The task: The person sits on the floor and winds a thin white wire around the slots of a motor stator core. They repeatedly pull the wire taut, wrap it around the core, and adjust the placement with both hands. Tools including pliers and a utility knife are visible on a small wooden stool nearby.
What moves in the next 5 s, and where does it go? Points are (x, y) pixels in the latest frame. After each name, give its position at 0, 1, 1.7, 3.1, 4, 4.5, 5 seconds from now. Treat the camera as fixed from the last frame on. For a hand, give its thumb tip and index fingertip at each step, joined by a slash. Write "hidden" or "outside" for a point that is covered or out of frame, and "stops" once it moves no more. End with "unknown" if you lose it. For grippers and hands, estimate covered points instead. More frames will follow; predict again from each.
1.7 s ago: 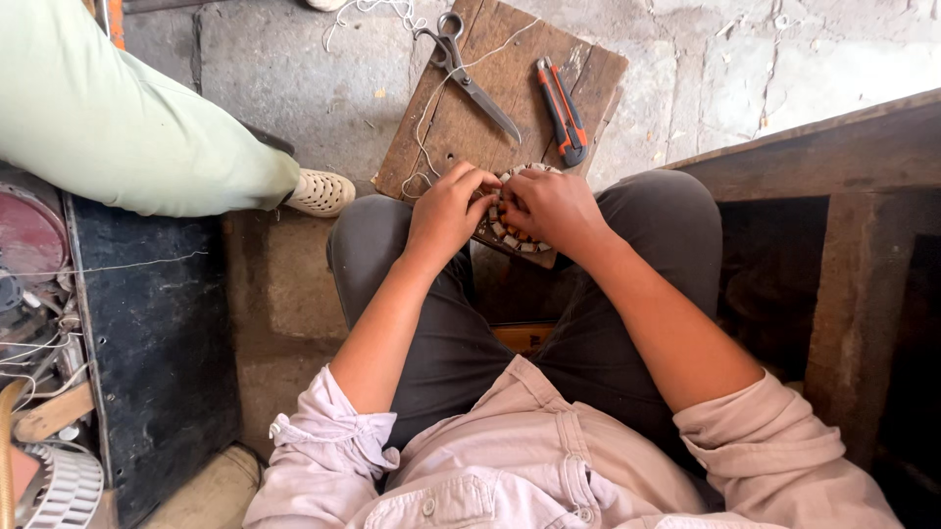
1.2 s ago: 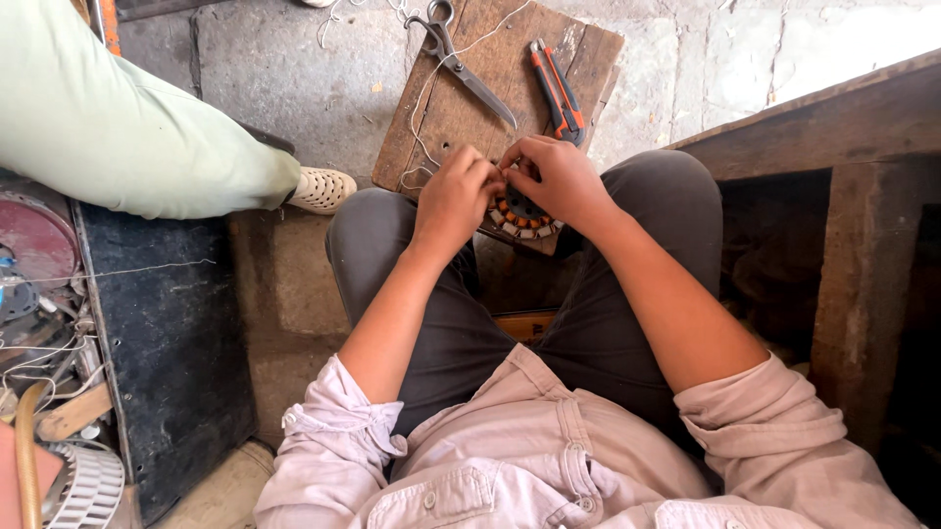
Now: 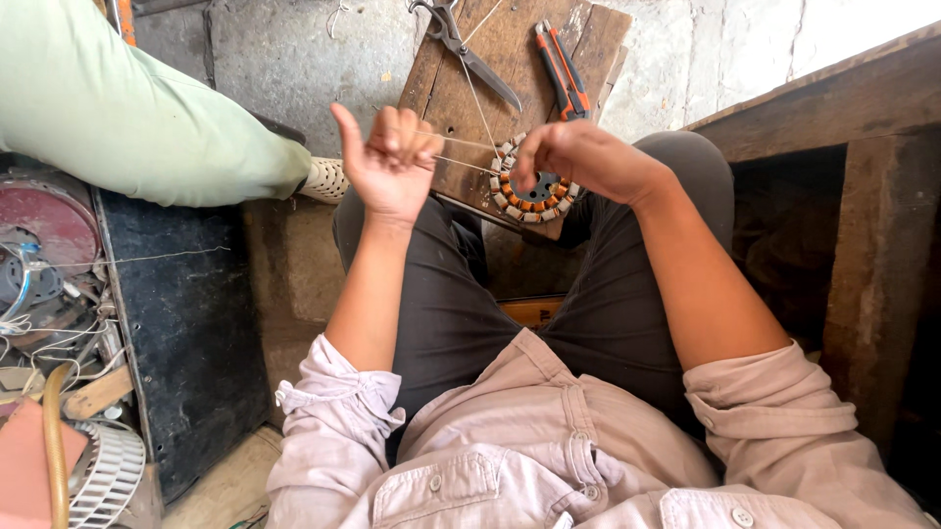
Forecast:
thin white wire: (463, 144) (390, 140) (359, 164) (485, 70) (494, 71) stops
left hand: (329, 109)/(383, 153) (254, 119)/(271, 78) (197, 164)/(200, 133) (476, 197)/(480, 131) (507, 184)/(503, 176) (484, 148)/(479, 149) (512, 187)/(504, 163)
right hand: (554, 129)/(528, 173) (785, 23)/(746, 55) (778, 33)/outside (507, 171)/(513, 163) (530, 166)/(534, 158) (528, 180)/(526, 167) (518, 150)/(521, 142)

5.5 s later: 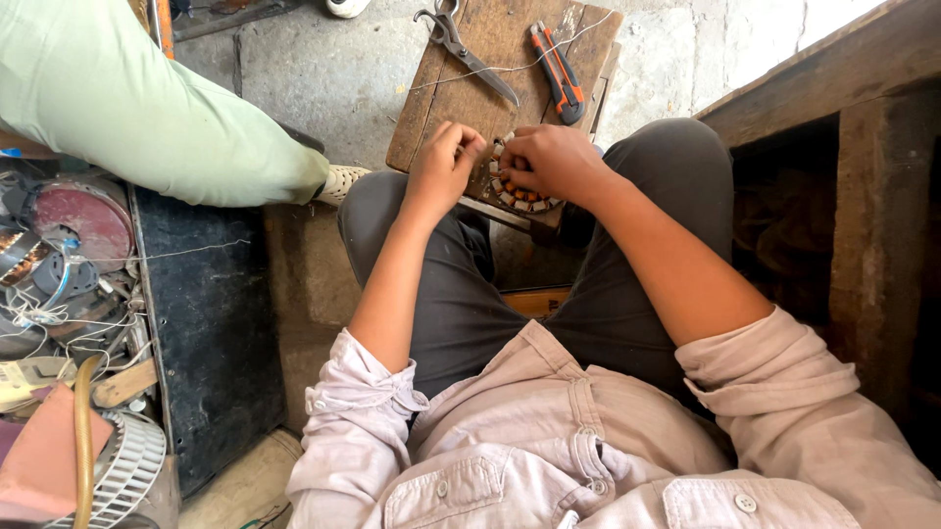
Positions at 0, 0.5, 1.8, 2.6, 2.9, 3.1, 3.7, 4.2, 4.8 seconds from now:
thin white wire: (490, 69) (487, 71) (446, 80) (440, 68) (399, 134) (394, 160) (425, 174) (456, 169) (466, 69)
left hand: (486, 144)/(479, 140) (497, 159)/(491, 157) (385, 102)/(399, 82) (297, 108)/(287, 84) (247, 134)/(237, 111) (241, 140)/(231, 121) (283, 130)/(266, 131) (370, 140)/(339, 119) (508, 173)/(495, 166)
right hand: (511, 172)/(513, 164) (506, 153)/(511, 146) (577, 93)/(548, 124) (634, 40)/(595, 79) (533, 152)/(541, 166) (711, 44)/(684, 93) (578, 75)/(574, 68) (511, 174)/(513, 165) (512, 145)/(515, 137)

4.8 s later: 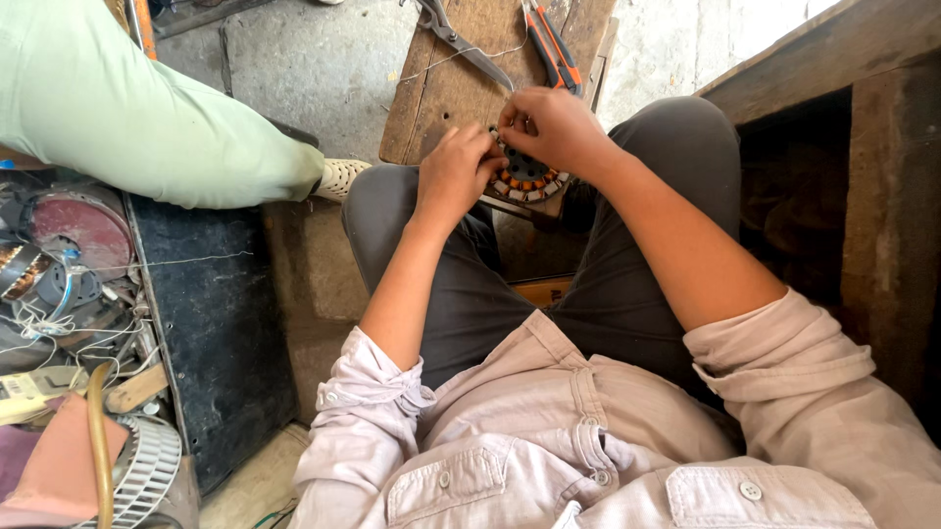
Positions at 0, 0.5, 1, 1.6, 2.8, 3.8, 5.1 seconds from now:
thin white wire: (456, 56) (458, 56) (455, 55) (456, 54) (411, 102) (417, 166) (478, 169)
left hand: (504, 163)/(491, 157) (491, 156)/(484, 133) (502, 162)/(498, 121) (508, 169)/(502, 135) (267, 108)/(255, 90) (285, 144)/(267, 151) (454, 116)/(480, 161)
right hand: (507, 134)/(510, 125) (508, 170)/(513, 158) (517, 129)/(516, 118) (515, 119)/(513, 137) (525, 124)/(530, 152) (541, 105)/(540, 92) (497, 152)/(502, 153)

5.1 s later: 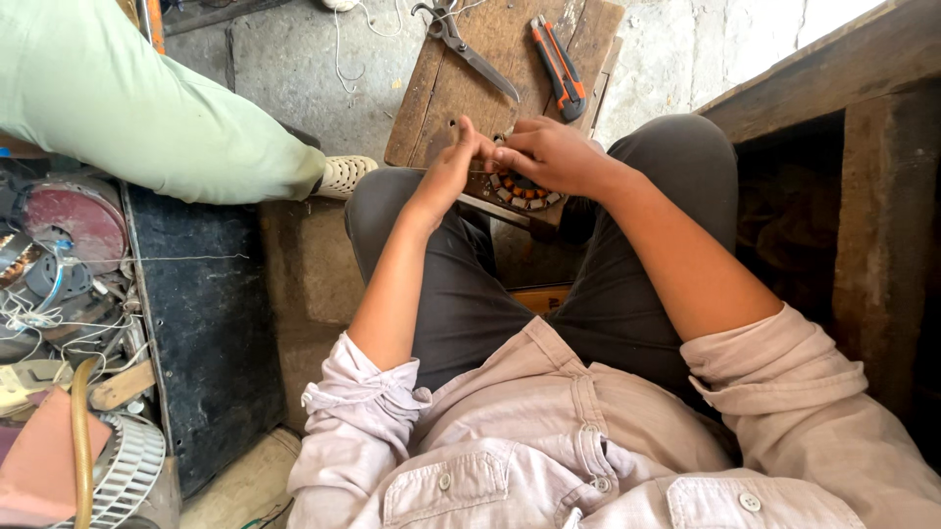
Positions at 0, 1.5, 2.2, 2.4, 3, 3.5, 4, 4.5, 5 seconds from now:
thin white wire: (481, 172) (397, 110) (455, 130) (459, 127) (459, 128) (477, 171) (481, 145) (461, 170) (421, 168)
left hand: (460, 118)/(483, 164) (142, 129)/(174, 134) (399, 130)/(381, 114) (393, 128)/(364, 112) (412, 112)/(388, 134) (459, 167)/(466, 144) (442, 179)/(433, 168) (344, 192)/(337, 189) (235, 40)/(256, 37)
right hand: (500, 156)/(504, 157) (614, 94)/(585, 128) (556, 101)/(561, 115) (554, 111)/(557, 121) (538, 144)/(543, 153) (600, 51)/(580, 74) (536, 126)/(532, 152) (518, 136)/(518, 161) (759, 12)/(724, 66)

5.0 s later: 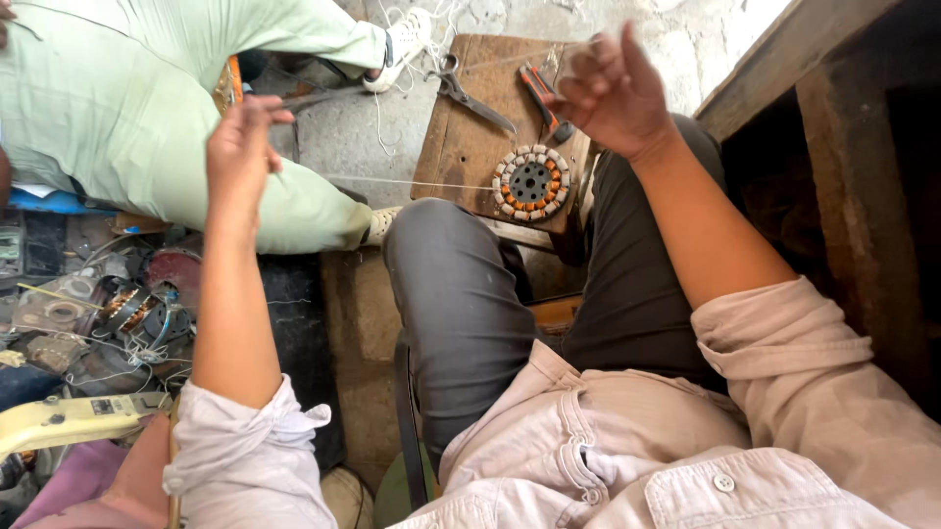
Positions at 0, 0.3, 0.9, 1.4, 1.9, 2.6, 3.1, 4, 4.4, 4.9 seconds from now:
round motor stator with copper coils: (531, 182) (531, 182) (531, 182) (506, 183) (533, 182) (531, 175) (526, 175) (524, 172) stops
thin white wire: (397, 181) (294, 151) (430, 186) (462, 187) (479, 193) (465, 192) (465, 188) (467, 184) (473, 185) (461, 181)
left hand: (262, 108)/(278, 107) outside/(61, 70) (316, 101)/(305, 108) (459, 183)/(485, 128) (492, 203)/(491, 148) (486, 179)/(491, 148) (484, 169)/(494, 137) (483, 183)/(491, 166) (492, 179)/(498, 177) (490, 166)/(494, 166)
right hand: (628, 30)/(609, 71) (655, 6)/(647, 65) (512, 161)/(514, 154) (492, 178)/(490, 160) (507, 162)/(507, 154) (500, 182)/(508, 178) (501, 150)/(508, 146) (505, 132)/(511, 129) (509, 130)/(514, 129) (495, 171)/(502, 164)

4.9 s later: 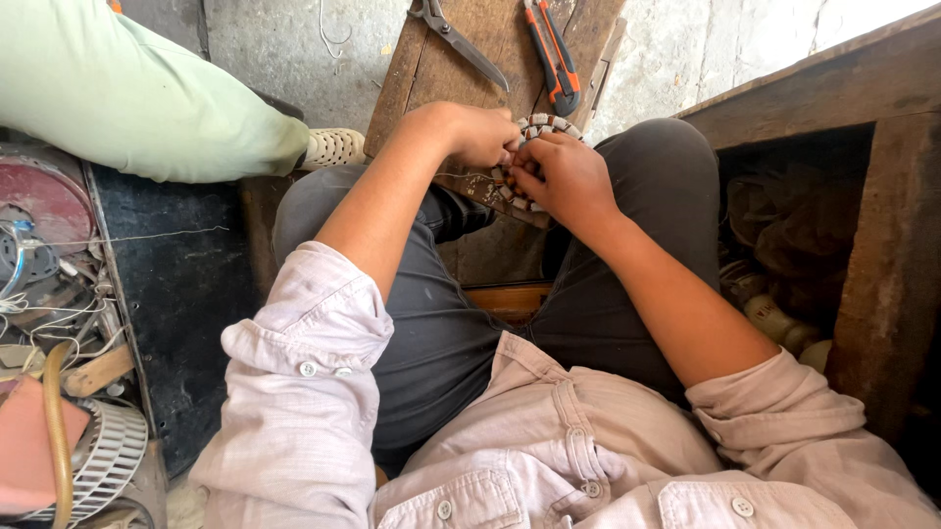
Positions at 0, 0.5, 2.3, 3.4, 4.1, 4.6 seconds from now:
thin white wire: (466, 176) (466, 183) (478, 94) (354, 88) (429, 127) (462, 149)
left hand: (503, 160)/(507, 157) (499, 165)/(500, 155) outside/(458, 13) outside (368, 58)/(339, 44) (470, 134)/(464, 101)
right hand: (513, 174)/(523, 167) (518, 136)/(527, 127) (585, 103)/(557, 117) (807, 23)/(780, 35) (581, 105)/(594, 79) (508, 173)/(520, 169)

